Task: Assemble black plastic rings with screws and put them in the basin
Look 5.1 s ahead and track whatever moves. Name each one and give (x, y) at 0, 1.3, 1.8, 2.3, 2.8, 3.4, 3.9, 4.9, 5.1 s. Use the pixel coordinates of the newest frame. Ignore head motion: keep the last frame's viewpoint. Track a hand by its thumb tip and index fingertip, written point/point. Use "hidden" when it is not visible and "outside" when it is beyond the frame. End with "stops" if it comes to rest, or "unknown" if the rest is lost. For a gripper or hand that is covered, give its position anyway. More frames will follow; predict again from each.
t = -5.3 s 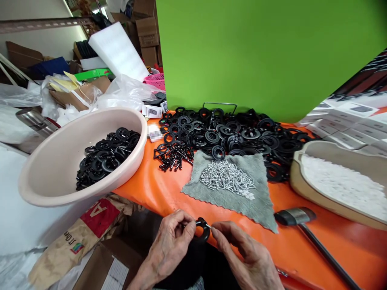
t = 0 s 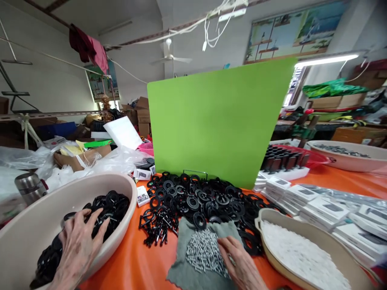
black plastic pin: hidden hidden hidden hidden (176, 289) outside outside outside outside
left hand: (105, 218)/(102, 212) outside (166, 237)/(164, 229) (160, 244)/(162, 236) outside/(178, 282) outside outside outside outside
right hand: (225, 253)/(219, 245) outside (223, 281)/(218, 278) (235, 282)/(232, 285) (235, 289)/(232, 284) outside outside outside outside

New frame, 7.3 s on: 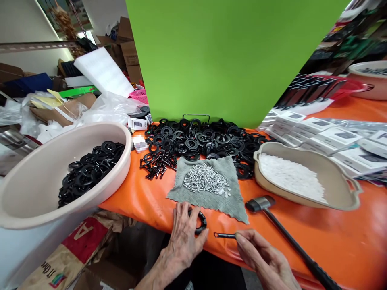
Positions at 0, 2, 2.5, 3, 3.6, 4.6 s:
black rubber mallet: (279, 226) hidden hidden hidden (271, 214) (271, 214)
left hand: (203, 229)/(201, 209) (197, 221)/(201, 225) (196, 221)/(199, 226) (194, 219)/(198, 223) (191, 218)/(193, 223) (193, 221)/(193, 228)

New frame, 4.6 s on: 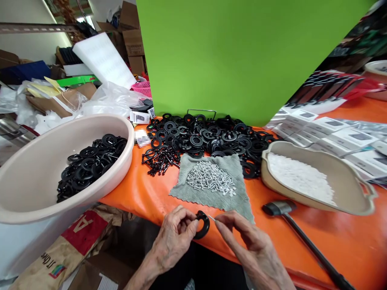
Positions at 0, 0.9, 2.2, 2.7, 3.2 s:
black plastic pin: hidden hidden (165, 174) (189, 206) (193, 213)
left hand: (198, 221)/(198, 227) (193, 232)/(200, 229) (164, 178)/(166, 178) (190, 210)/(186, 218) (194, 214)/(192, 224)

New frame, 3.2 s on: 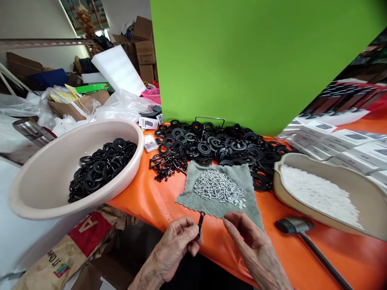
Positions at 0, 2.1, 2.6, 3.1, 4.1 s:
black plastic ring: hidden (205, 147) (203, 230) (208, 231) (209, 231)
black plastic pin: (200, 223) hidden (240, 236) (237, 237) (211, 226)
left hand: (201, 224)/(199, 235) (209, 142)/(206, 140) (204, 244)/(205, 231) (210, 242)/(208, 217) (206, 228)/(213, 230)

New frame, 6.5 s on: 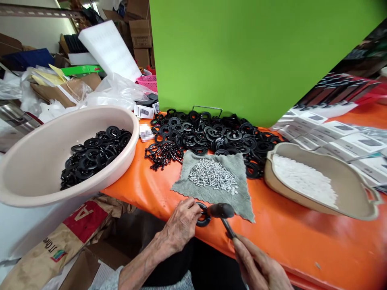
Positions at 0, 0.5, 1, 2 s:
black rubber mallet: hidden (290, 217) (296, 224) (296, 224)

